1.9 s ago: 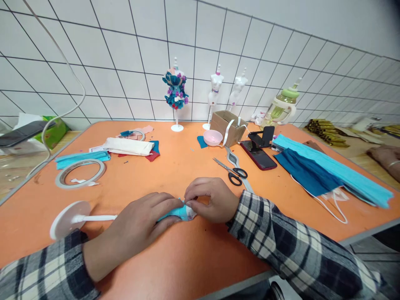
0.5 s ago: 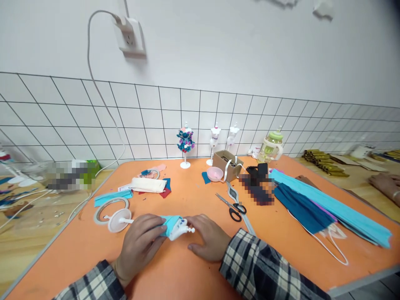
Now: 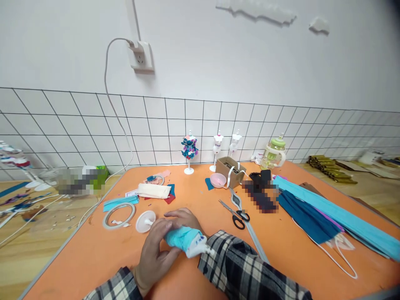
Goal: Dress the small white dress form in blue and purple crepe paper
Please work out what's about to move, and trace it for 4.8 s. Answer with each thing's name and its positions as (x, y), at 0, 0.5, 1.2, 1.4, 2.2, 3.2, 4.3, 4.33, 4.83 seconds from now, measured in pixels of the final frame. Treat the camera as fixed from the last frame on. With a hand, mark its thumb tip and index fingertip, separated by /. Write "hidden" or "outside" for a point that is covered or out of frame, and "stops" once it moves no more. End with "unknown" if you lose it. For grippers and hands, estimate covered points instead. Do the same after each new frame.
small white dress form wrapped in blue paper: (182, 239) (184, 251) (189, 189) (179, 184) (188, 187) (189, 188) (168, 183) (171, 181) (191, 175)
left hand: (174, 237)/(174, 225) (173, 254)/(179, 253) (188, 232)/(193, 227) (184, 226)/(187, 224) (186, 230)/(188, 224) (187, 233)/(190, 228) (179, 208)/(179, 210) (181, 206)/(181, 209) (194, 197)/(193, 200)
right hand: (167, 230)/(164, 222) (167, 238)/(162, 228) (177, 217)/(179, 216) (193, 205)/(188, 199) (192, 177)/(198, 164) (199, 173)/(188, 174) (198, 224)/(194, 207) (200, 224)/(195, 209) (203, 223)/(198, 217)

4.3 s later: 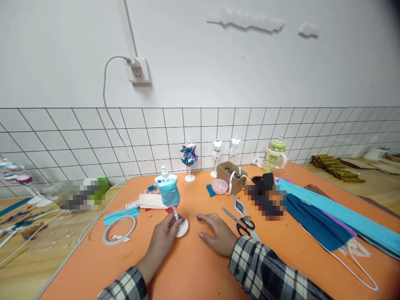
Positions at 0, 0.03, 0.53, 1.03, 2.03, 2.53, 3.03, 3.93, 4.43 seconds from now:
small white dress form wrapped in blue paper: (169, 193) (171, 191) (192, 183) stops
long folded purple crepe paper: (344, 227) (344, 227) (344, 227) (344, 227) (344, 227) (306, 191) (300, 193) (305, 195) (316, 206)
long light blue crepe paper: (347, 217) (347, 217) (347, 217) (347, 217) (347, 217) (315, 190) (314, 194) (359, 233) (359, 233)
left hand: (181, 218)/(181, 221) (183, 216)/(183, 219) (196, 206)/(195, 209) (194, 207)/(194, 203) (183, 240)/(186, 228) (183, 242)/(186, 228) (183, 242)/(186, 228) (191, 251)/(195, 240) (190, 251)/(195, 240)
right hand: (201, 235)/(196, 217) (204, 235)/(198, 219) (207, 234)/(201, 228) (208, 236)/(201, 228) (288, 203)/(288, 202) (329, 194)/(332, 204) (318, 196)/(319, 199) (313, 211)/(310, 199) (266, 214)/(257, 207)

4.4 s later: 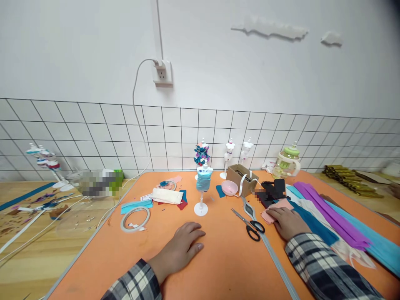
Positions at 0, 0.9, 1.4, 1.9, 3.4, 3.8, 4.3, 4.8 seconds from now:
long folded purple crepe paper: (330, 215) hidden hidden hidden (178, 250) (198, 253) (185, 246) (173, 244)
pink crepe paper: (277, 209) (300, 218) (316, 223) stops
left hand: (201, 245)/(206, 236) (205, 247)/(210, 240) (205, 247)/(210, 240) (206, 248)/(210, 240) (167, 271)/(178, 266) (201, 274)/(201, 250) (197, 245)/(190, 254) (184, 242)/(179, 250)

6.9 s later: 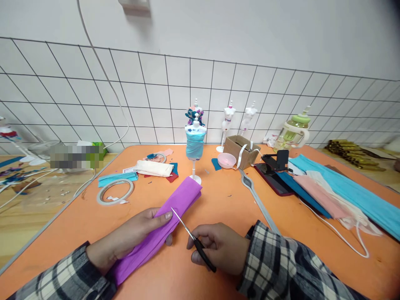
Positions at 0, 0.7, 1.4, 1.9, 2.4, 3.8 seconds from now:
long folded purple crepe paper: (161, 228) (163, 229) (164, 236) (166, 235) (164, 238) (164, 245)
black-handled scissors: (195, 240) (195, 241) (193, 245) (193, 243) (191, 246) (190, 249)
left hand: (175, 213)/(173, 233) (178, 217)/(175, 237) (181, 223)/(171, 239) (179, 219)/(177, 233) (177, 225)/(177, 238) (181, 233)/(177, 249)
right hand: (189, 264)/(190, 253) (189, 264)/(195, 256) (186, 267)/(192, 258) (186, 265)/(191, 256) (184, 270)/(189, 262) (181, 273)/(190, 266)

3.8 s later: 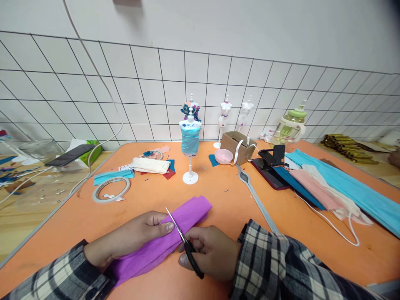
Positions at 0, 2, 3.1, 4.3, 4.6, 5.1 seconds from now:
long folded purple crepe paper: (160, 240) (147, 259) (322, 179) (334, 181) stops
short piece of purple crepe paper: hidden (184, 222) (174, 214) (183, 193) (186, 198) (188, 195)
black-handled scissors: (186, 243) (203, 212) (236, 198) stops
left hand: (177, 228)/(174, 243) (166, 211)/(166, 204) (171, 224)/(180, 204) (186, 195)/(183, 181) (198, 216)/(195, 184) (186, 191)/(189, 188)
right hand: (177, 267)/(187, 259) (210, 217)/(203, 202) (301, 171)/(308, 181) (190, 194)/(189, 195) (195, 199)/(193, 200) (205, 185)/(203, 186)

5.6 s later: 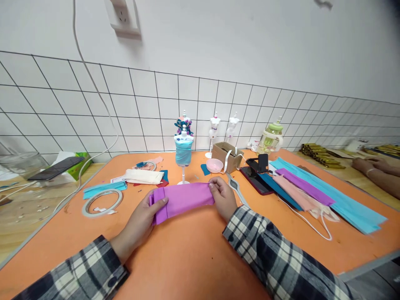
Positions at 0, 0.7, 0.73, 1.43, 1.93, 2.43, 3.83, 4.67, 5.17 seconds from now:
short piece of purple crepe paper: (181, 201) (178, 208) (176, 209) (168, 214) (163, 209) (165, 209) (164, 217) stops
black-handled scissors: (222, 200) (222, 200) (222, 200) (216, 197) (199, 218) (179, 243) (182, 240) (183, 237) (186, 232)
left hand: (171, 198)/(171, 191) (156, 212)/(159, 206) (155, 212)/(158, 206) (159, 216)/(159, 210) (148, 208)/(150, 201) (154, 208)/(158, 197) (163, 216)/(157, 197) (162, 213)/(163, 210) (161, 222)/(161, 223)
right hand: (210, 184)/(209, 187) (217, 183)/(214, 185) (218, 184)/(214, 185) (225, 201)/(225, 200) (202, 238)/(196, 224) (174, 254)/(173, 259) (172, 259)/(173, 249) (171, 257)/(174, 244) (174, 249)/(176, 245)

